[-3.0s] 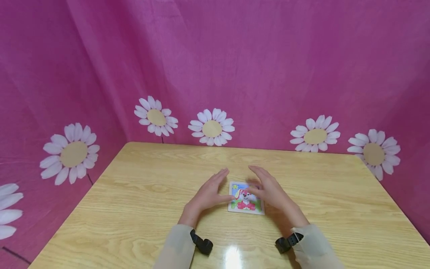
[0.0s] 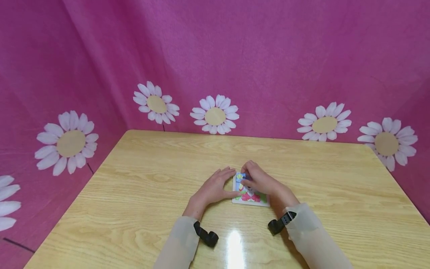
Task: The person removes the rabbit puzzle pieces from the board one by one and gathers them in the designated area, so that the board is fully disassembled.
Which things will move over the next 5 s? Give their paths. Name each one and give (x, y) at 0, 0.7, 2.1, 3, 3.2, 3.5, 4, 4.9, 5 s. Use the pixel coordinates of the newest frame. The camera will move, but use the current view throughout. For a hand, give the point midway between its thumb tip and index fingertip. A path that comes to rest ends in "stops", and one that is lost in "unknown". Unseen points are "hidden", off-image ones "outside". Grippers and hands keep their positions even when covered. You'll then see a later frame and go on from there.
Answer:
blue puzzle piece with sun: (240, 177) (241, 176) (275, 180) (277, 181) (276, 182) hidden hidden hidden hidden
right hand: (243, 175) (245, 172) (277, 176) (280, 178) (278, 176) (264, 175) (253, 177) stops

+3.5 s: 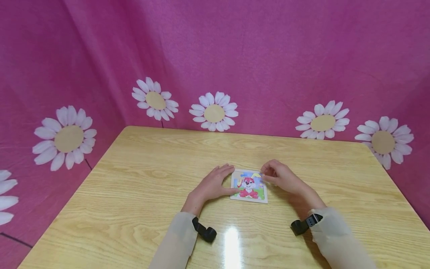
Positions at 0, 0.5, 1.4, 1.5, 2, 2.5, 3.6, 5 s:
right hand: (262, 173) (252, 174) (251, 174) (251, 174) (247, 173) (248, 174) (249, 173) (251, 171)

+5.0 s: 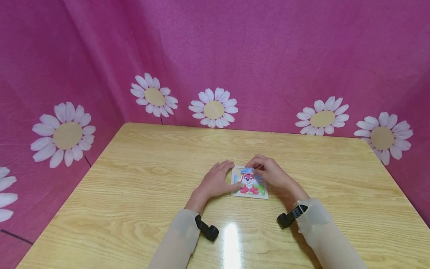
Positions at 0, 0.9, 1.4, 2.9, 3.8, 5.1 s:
blue puzzle piece with red patch: (248, 171) (252, 170) (270, 171) (291, 176) hidden hidden
right hand: (250, 168) (254, 166) (273, 166) (292, 172) (272, 171) (260, 173)

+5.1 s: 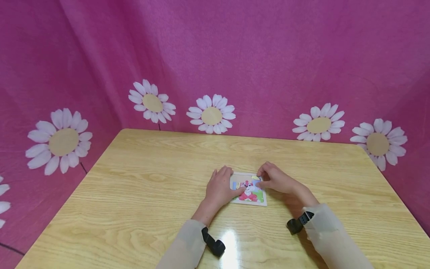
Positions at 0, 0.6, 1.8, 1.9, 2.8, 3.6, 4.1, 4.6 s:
blue puzzle piece with yellow ear tip: (255, 179) (255, 179) (256, 178) (256, 178) (263, 178) (288, 181) (301, 183) (307, 184)
right hand: (258, 178) (257, 178) (257, 177) (258, 177) (265, 174) (290, 177) (301, 178) (307, 179)

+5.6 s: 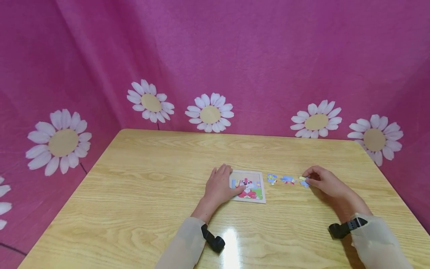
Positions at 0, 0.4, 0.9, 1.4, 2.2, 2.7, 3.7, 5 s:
blue puzzle piece with drooping ear: (235, 182) (235, 182) (235, 182) (235, 182) (235, 182) (236, 182) (239, 183) (269, 187)
right hand: (303, 176) (300, 174) (277, 174) (249, 178) (242, 181) (242, 180) (246, 178) (274, 182)

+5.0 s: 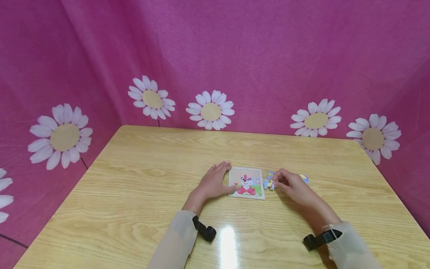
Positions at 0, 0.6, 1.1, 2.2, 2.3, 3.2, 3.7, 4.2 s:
right hand: (273, 180) (277, 181) (277, 182) (270, 179) (266, 179) (247, 177) stops

